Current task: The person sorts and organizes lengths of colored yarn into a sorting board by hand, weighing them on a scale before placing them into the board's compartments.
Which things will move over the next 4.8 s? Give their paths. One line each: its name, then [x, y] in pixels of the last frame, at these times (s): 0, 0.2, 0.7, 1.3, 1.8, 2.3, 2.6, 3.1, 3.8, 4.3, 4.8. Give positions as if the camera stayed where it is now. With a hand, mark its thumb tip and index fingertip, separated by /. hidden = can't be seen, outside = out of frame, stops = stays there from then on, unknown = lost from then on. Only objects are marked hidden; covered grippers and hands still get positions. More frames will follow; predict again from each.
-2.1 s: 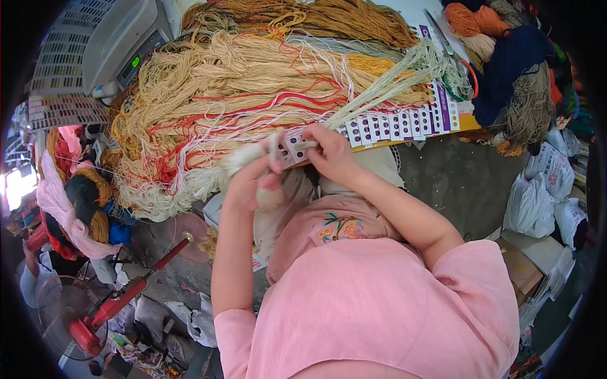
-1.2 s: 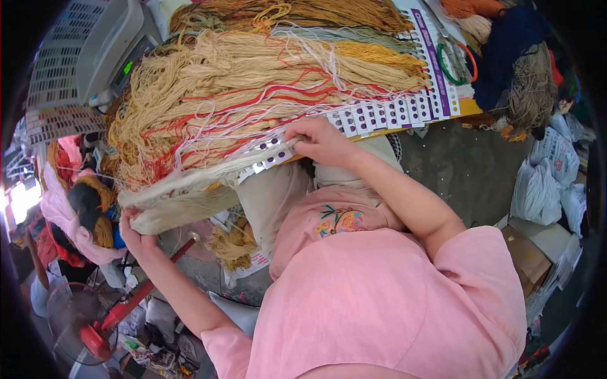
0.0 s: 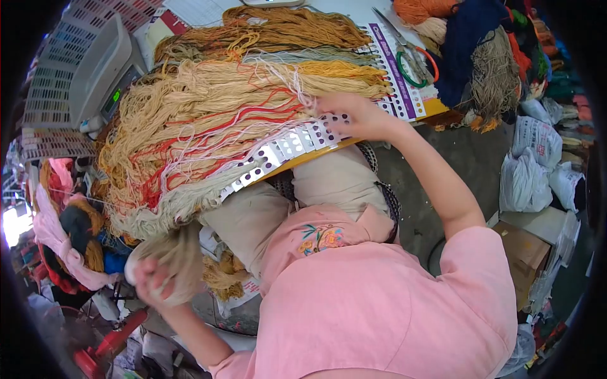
large pale green yarn hank: [156, 261] [186, 240] [192, 240] [177, 277] [239, 169] [239, 170] [216, 176] [219, 173] [238, 170] [222, 208] [158, 226]
length of pale green yarn: hidden hidden hidden [363, 82] [338, 77] [337, 84] [336, 83] [333, 91] [318, 102] [294, 129] [212, 180]
left hand: [131, 273]/[138, 273] [179, 243]/[195, 257] [204, 236]/[228, 235] [143, 295]/[142, 289] [273, 155]/[276, 159] [273, 157]/[276, 151] [244, 163]/[248, 162] [249, 169]/[254, 154] [265, 168]/[271, 166] [191, 174]/[201, 179] [142, 210]/[139, 200]
right hand: [335, 121]/[330, 110] [287, 101]/[284, 88] [252, 228]/[252, 231] [504, 22]/[503, 21] [286, 145]/[288, 144] [285, 165]/[281, 153] [288, 159]/[284, 148] [291, 155]/[286, 146] [273, 167]/[270, 163] [276, 158]/[272, 150] [277, 157]/[270, 155]

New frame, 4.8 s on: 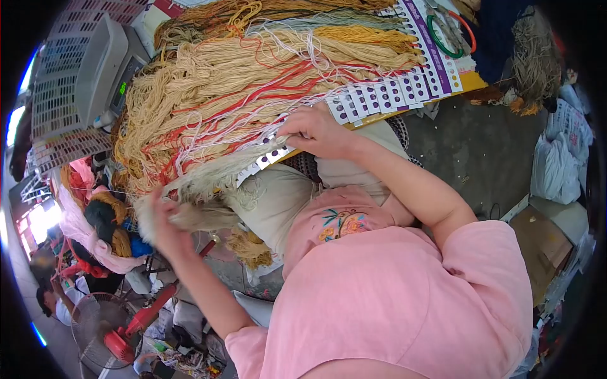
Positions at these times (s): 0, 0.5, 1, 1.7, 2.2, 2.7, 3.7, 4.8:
large pale green yarn hank: [175, 216] [214, 170] [191, 247] [220, 232] [220, 194] [259, 149] [238, 161] [183, 207]
length of pale green yarn: [223, 169] [259, 154] [209, 183] hidden hidden hidden hidden hidden
length of pale green yarn: hidden hidden hidden [275, 133] [412, 34] [376, 57] [374, 72] [227, 156]
left hand: [157, 203]/[154, 192] [227, 167]/[228, 166] [153, 253]/[158, 249] [183, 247]/[188, 236] [231, 181]/[241, 173] [296, 138]/[299, 132] [254, 154]/[261, 136] [157, 194]/[152, 183]
right hand: [293, 139]/[285, 137] [288, 147]/[281, 126] [286, 151]/[278, 132] [333, 91]/[316, 94] [324, 74]/[321, 77] [313, 142]/[308, 127] [317, 131]/[313, 118] [304, 133]/[299, 128]

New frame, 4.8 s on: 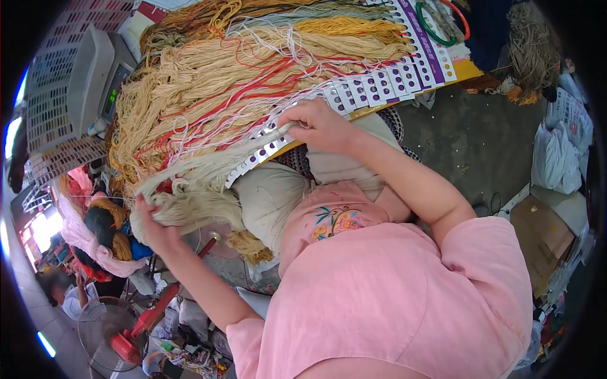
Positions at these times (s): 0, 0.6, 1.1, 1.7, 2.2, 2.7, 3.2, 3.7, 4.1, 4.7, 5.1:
large pale green yarn hank: [175, 210] [195, 216] [194, 252] [185, 245] [194, 228] [205, 253] [258, 141] [258, 140] [258, 141] [238, 144] [224, 153]
length of pale green yarn: [213, 159] [220, 171] [199, 188] hidden hidden hidden hidden hidden hidden hidden hidden
length of pale green yarn: hidden hidden hidden hidden [221, 176] outside [382, 7] [376, 24] [369, 30] [369, 40] [368, 39]
left hand: [150, 200]/[145, 188] [155, 204]/[159, 201] [220, 283]/[232, 243] [206, 270]/[233, 220] [159, 257]/[168, 263] [173, 249]/[175, 233] [299, 127]/[301, 127] [296, 124]/[302, 118] [297, 124]/[301, 117] [264, 136]/[266, 135] [249, 149]/[257, 130]
right hand: [289, 132]/[283, 127] [285, 142]/[278, 121] [250, 202]/[241, 200] [246, 213]/[236, 210] [326, 80]/[313, 90] unknown

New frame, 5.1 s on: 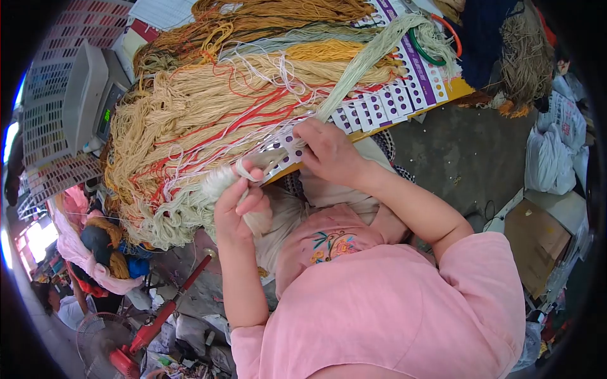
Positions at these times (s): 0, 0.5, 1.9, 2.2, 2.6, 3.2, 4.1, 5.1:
large pale green yarn hank: [220, 184] [250, 168] [149, 263] [172, 265] [200, 272] [215, 261] [219, 263] [222, 261]
length of pale green yarn: [360, 64] [333, 84] [205, 190] [201, 200] hidden hidden hidden hidden
left hand: [244, 181]/[251, 161] [284, 165]/[290, 161] [98, 272]/[98, 265] [190, 276]/[187, 266] [202, 278]/[214, 277] [215, 260]/[237, 233] [223, 262]/[237, 230] [227, 260]/[244, 232]
right hand: [305, 151]/[300, 136] [292, 156]/[288, 153] [294, 161]/[288, 140] [281, 189]/[272, 171] [266, 224]/[260, 218] [253, 241]/[251, 245] [258, 246]/[254, 245] [252, 247]/[248, 249]

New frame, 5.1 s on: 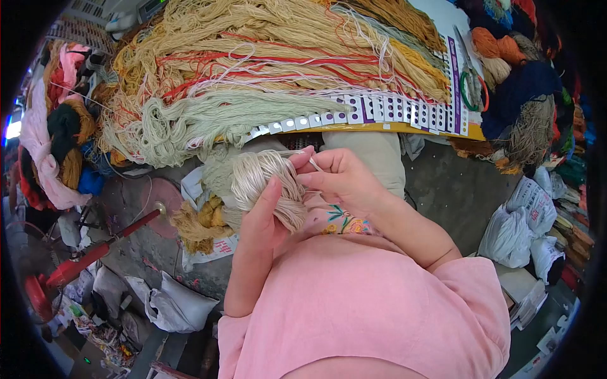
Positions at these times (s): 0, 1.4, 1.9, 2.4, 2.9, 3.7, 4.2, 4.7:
left hand: [273, 176]/[302, 153] [286, 175]/[302, 160] [283, 172]/[298, 160] [278, 175]/[294, 163] [285, 178]/[298, 162] [280, 175]/[291, 164] [284, 175]/[292, 166] [264, 177]/[296, 164]
right hand: [306, 172]/[296, 175] [314, 181]/[307, 179] [307, 183]/[298, 176] [319, 187]/[315, 185] [304, 180]/[293, 173] [312, 178]/[303, 173] [307, 189]/[298, 181] [325, 179]/[312, 172]

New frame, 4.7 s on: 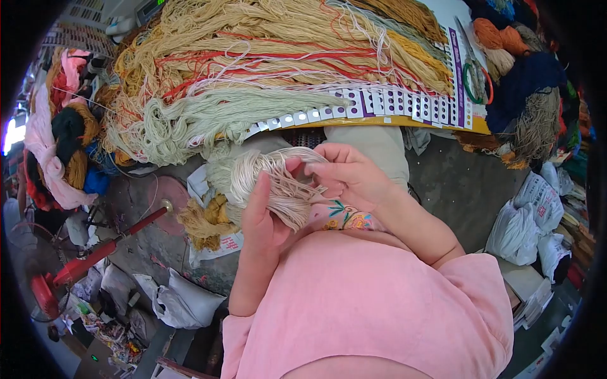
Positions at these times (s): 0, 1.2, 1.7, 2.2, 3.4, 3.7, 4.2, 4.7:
large pale green yarn hank: [260, 176] [252, 177] [213, 189] [179, 205] [331, 97] [316, 92] [334, 101] [326, 93]
length of pale green yarn: hidden hidden [401, 138] [522, 89] [453, 72] [447, 81] [448, 87] [430, 90]
left hand: [259, 173]/[291, 160] [269, 175]/[283, 167] [156, 175]/[154, 185] [130, 203]/[138, 189] [370, 103]/[370, 104] [349, 103]/[345, 104] [368, 114]/[363, 102] [356, 96]/[357, 99]
right hand: [320, 174]/[308, 167] [320, 172]/[318, 175] [497, 123]/[496, 112] unknown

